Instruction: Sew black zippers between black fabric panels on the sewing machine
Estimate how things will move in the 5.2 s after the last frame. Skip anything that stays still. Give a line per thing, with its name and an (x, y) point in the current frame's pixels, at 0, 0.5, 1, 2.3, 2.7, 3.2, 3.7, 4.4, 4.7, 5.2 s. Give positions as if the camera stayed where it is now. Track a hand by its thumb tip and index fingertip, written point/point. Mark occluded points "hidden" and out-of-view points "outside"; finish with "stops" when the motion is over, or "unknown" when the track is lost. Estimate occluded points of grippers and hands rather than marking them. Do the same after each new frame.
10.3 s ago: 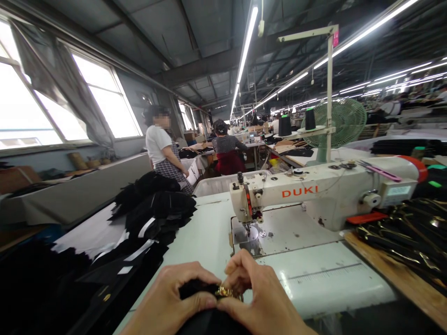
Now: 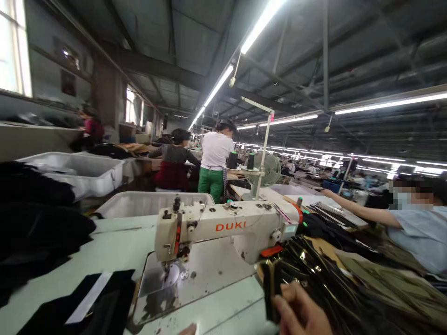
black zipper with gold teeth: (271, 290) (162, 334) (169, 330) (168, 324) (168, 318) (167, 310) (166, 309) (170, 317) outside (168, 318)
black fabric panel with white strip and gold emblem: (84, 305) (84, 305) (83, 301) (157, 244) (142, 261) (137, 256) (131, 257) (135, 267) (136, 300) (159, 306)
right hand: (275, 297)/(276, 310) (153, 333)/outside (162, 315)/(158, 308) (163, 317)/(163, 306) (172, 305)/(164, 299) (165, 304)/(164, 288) (165, 297)/(164, 281) (180, 291)/(168, 279) outside/(170, 318) outside

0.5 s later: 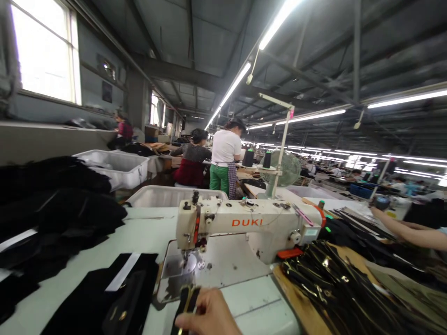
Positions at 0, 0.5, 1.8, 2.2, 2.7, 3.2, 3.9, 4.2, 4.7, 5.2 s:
black zipper with gold teeth: (185, 312) (191, 311) (189, 304) (190, 300) (189, 292) (188, 291) (191, 299) (193, 316) (190, 299) (208, 273)
black fabric panel with white strip and gold emblem: (108, 298) (128, 266) (182, 231) (170, 244) (166, 238) (162, 238) (165, 246) (165, 276) (190, 279) (192, 283)
right hand: (177, 309)/(186, 318) (184, 296)/(181, 289) (186, 298)/(185, 288) (193, 288)/(186, 282) (186, 286)/(186, 272) (186, 280)/(186, 266) (199, 277)/(189, 265) outside/(192, 299) outside (214, 277)/(212, 290)

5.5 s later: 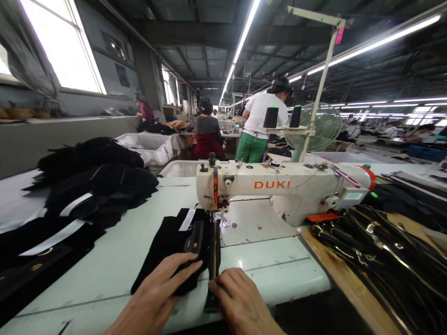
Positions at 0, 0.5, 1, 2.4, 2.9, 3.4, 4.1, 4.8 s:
black zipper with gold teeth: (214, 256) (218, 248) (217, 259) (215, 249) (214, 242) (217, 244) (216, 243) (214, 255)
black fabric panel with white strip and gold emblem: (175, 249) (176, 244) (178, 260) hidden hidden (179, 232) (178, 233) (179, 241)
left hand: (172, 283)/(203, 263) (185, 269)/(200, 253) (179, 299)/(213, 282) unknown
right hand: (215, 294)/(208, 292) (224, 279)/(217, 281) (220, 311)/(212, 304) (230, 248)/(212, 238) (224, 230)/(207, 225) (223, 227)/(216, 226) (222, 221)/(222, 222) (221, 221)/(222, 222)

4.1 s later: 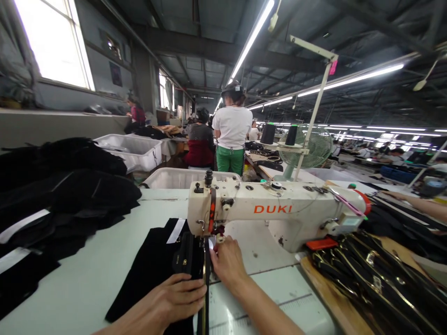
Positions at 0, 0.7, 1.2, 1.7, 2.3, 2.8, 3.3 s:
black zipper with gold teeth: (206, 279) (203, 296) (204, 286) (204, 271) (204, 265) (204, 262) (203, 257)
black fabric panel with white strip and gold emblem: (161, 270) (161, 284) (157, 278) (162, 258) (167, 242) (166, 237) (166, 233)
left hand: (198, 311)/(211, 310) outside/(212, 306) outside/(211, 312) unknown
right hand: (215, 249)/(214, 250) (214, 250)/(214, 250) (217, 249)/(213, 240) (215, 267)/(202, 257) (217, 274)/(202, 274) (217, 267)/(200, 261) (216, 265)/(201, 257)

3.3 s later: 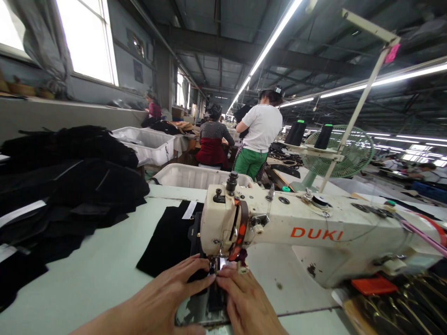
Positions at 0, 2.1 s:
black zipper with gold teeth: (215, 281) (179, 315)
black fabric panel with white strip and gold emblem: (171, 242) outside
left hand: (194, 334)/(210, 277) outside/(148, 328)
right hand: (231, 296)/(213, 282) outside

